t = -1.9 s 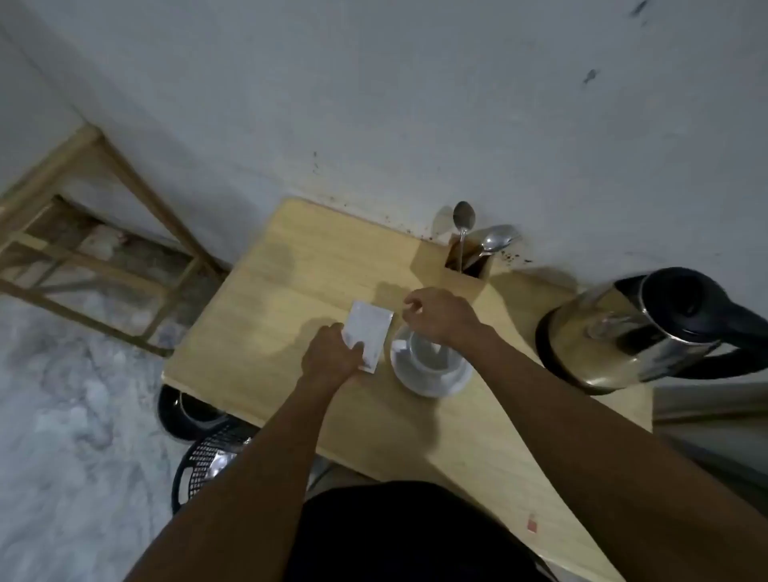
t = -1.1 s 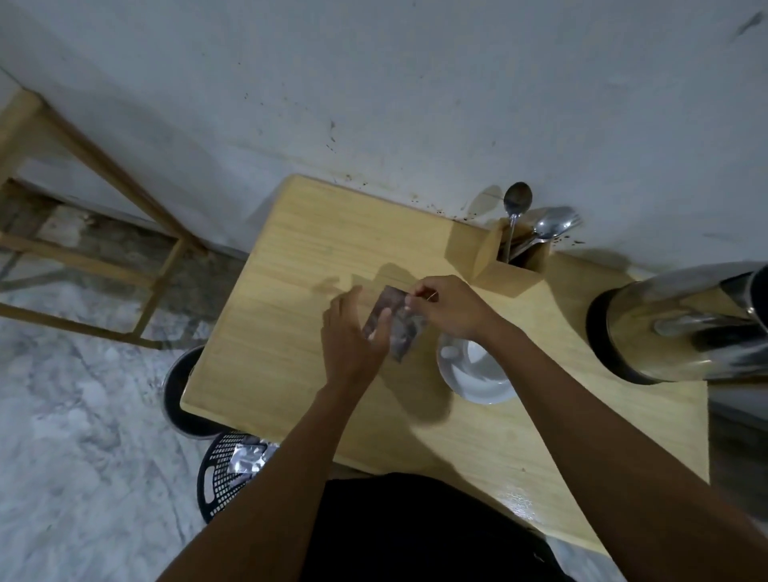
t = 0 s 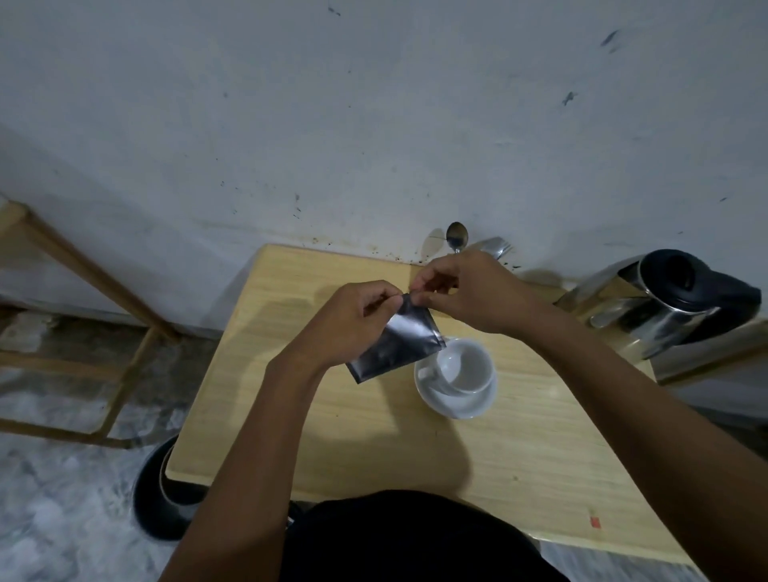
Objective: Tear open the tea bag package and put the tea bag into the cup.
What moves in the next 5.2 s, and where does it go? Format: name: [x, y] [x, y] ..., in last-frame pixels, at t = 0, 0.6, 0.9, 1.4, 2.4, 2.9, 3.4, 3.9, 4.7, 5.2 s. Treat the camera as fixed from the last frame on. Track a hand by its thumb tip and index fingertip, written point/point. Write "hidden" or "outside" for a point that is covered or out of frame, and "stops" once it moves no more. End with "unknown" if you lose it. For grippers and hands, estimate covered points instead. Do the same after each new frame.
silver foil tea packet: [395, 340] [391, 346] [392, 339] [400, 338] [376, 338] [360, 338] [326, 349] [391, 340] [496, 362] [487, 353]
narrow foil strip: hidden hidden hidden hidden [421, 302] [451, 314] [360, 373] stops
left hand: [397, 297]/[408, 308] [392, 286]/[401, 304] [393, 284]/[399, 303] [395, 284]/[404, 307] [374, 290]/[390, 298] [348, 297]/[363, 305] [315, 319]/[329, 318] [384, 306]/[389, 305] [470, 320]/[464, 343] [428, 379]/[434, 377]
right hand: [413, 299]/[411, 295] [412, 292]/[408, 292] [405, 294]/[403, 286] [417, 293]/[410, 290] [449, 308]/[445, 304] [481, 309]/[475, 307] [374, 343]/[374, 335] [411, 348]/[407, 354] [506, 392]/[505, 387] [512, 374]/[520, 358]

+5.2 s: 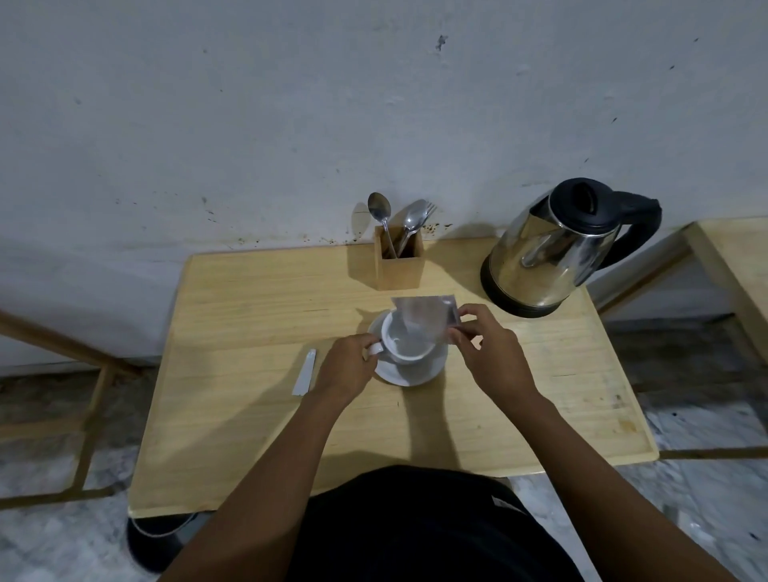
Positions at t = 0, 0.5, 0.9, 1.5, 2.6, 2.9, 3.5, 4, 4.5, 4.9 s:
left hand: [377, 354]/[383, 351] [374, 348]/[380, 338] [388, 322]/[387, 306] [392, 320]/[392, 320] [396, 318]/[397, 323] [396, 318]/[396, 324] [397, 317]/[397, 319] [396, 316]/[394, 316] [398, 313]/[398, 315] [400, 316]/[399, 319]
right hand: [451, 331]/[457, 314] [444, 312]/[443, 308] [435, 316]/[435, 315] [434, 309]/[434, 307] [436, 297]/[435, 296] [439, 298]/[437, 298] [433, 305]/[433, 302] [432, 303]/[432, 301] [427, 310]/[428, 310] [429, 314]/[430, 314]

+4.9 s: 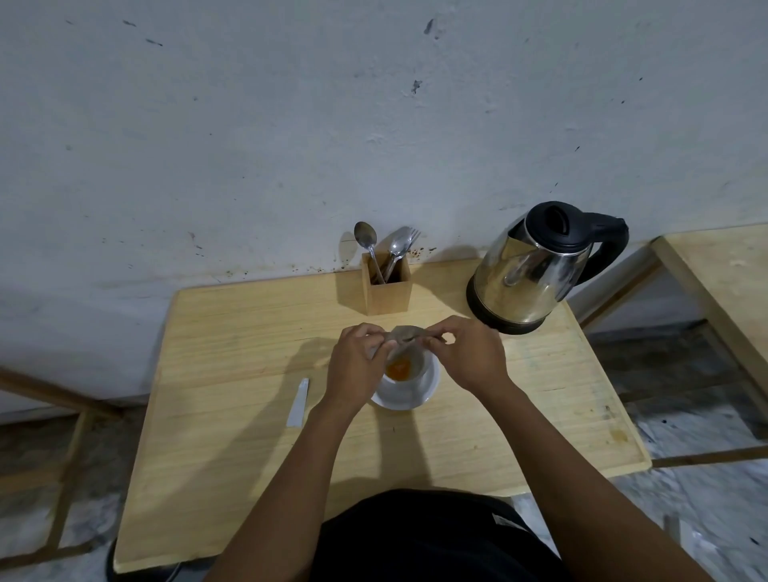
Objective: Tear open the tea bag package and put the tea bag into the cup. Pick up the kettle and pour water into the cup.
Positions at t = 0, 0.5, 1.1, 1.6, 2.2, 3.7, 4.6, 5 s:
silver foil tea packet: [406, 337] [396, 342] [362, 355] [303, 380] stops
left hand: [391, 340]/[391, 343] [372, 320]/[387, 355] [356, 351]/[360, 355] [299, 380]/[293, 383] [319, 394]/[309, 385] [372, 358]/[377, 372] stops
right hand: [420, 337]/[421, 336] [424, 348]/[422, 344] [378, 354]/[377, 353] [394, 358]/[401, 332] [382, 378]/[403, 332] [582, 206]/[579, 225] [587, 218]/[606, 249] [574, 221]/[608, 247]

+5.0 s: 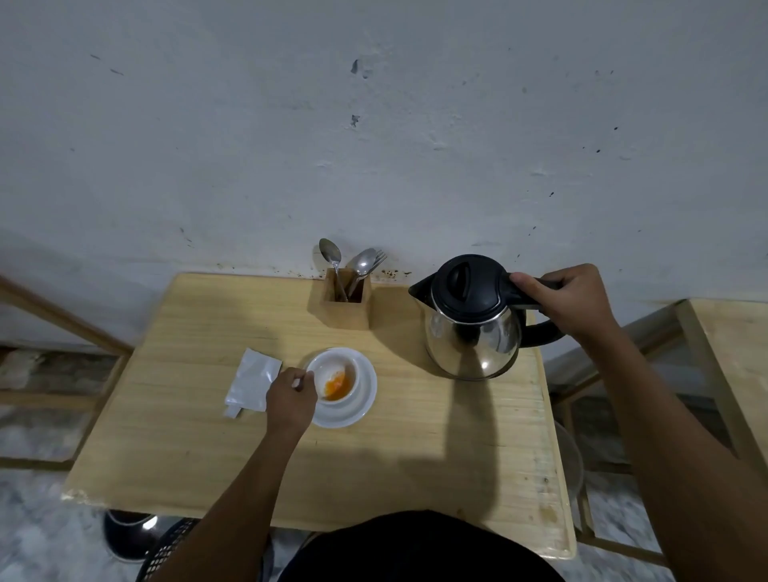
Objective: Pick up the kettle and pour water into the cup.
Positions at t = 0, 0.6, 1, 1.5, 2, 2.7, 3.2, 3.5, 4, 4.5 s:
steel electric kettle with black lid: [472, 317] [428, 350] [423, 363] [416, 368] [424, 367] [433, 364] [434, 363] [434, 363] [433, 364] [437, 358]
right hand: [510, 276]/[553, 310] [425, 304]/[491, 324] [394, 315]/[461, 328] [381, 322]/[451, 328] [389, 320]/[460, 329] [396, 310]/[468, 318] [394, 308]/[470, 311] [394, 308]/[471, 312] [401, 311]/[479, 314] [407, 307]/[480, 319]

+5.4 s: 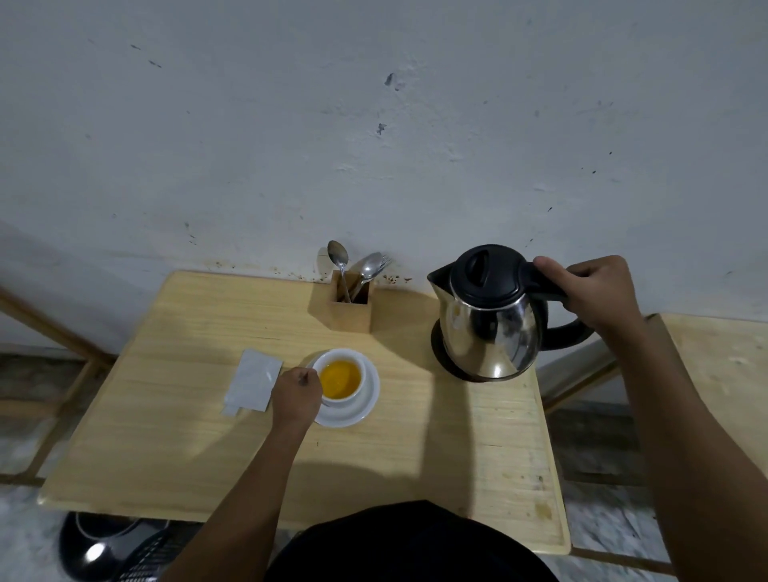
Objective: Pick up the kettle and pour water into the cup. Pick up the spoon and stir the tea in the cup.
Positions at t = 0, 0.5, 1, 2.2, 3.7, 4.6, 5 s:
metal spoon: [342, 271] [342, 271] [342, 271] [342, 271] [338, 268] [383, 349] [363, 389]
left hand: [308, 373]/[317, 388] [307, 372]/[315, 387] [308, 374]/[314, 388] [310, 373]/[316, 386] [307, 377]/[314, 372] stops
right hand: [533, 261]/[577, 302] [544, 262]/[564, 301] [539, 257]/[556, 296] [553, 263]/[572, 306] [337, 273]/[343, 288] [384, 364]/[382, 366] [377, 396]/[374, 389]

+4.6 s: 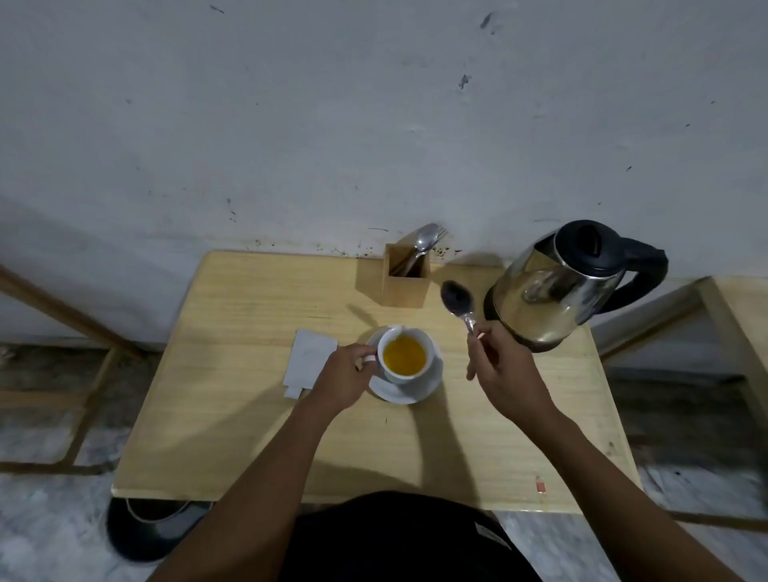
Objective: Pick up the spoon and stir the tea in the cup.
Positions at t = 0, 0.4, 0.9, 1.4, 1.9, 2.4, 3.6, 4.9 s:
metal spoon: [468, 324] [438, 365] [419, 368] [418, 350] [416, 344] [405, 344] [419, 360] [443, 357]
right hand: [470, 339]/[468, 342] [455, 373]/[447, 366] [427, 358]/[433, 362] [430, 339]/[436, 336] [429, 331]/[432, 330] [423, 334]/[425, 335] [429, 349]/[432, 354] [463, 384]/[458, 368]

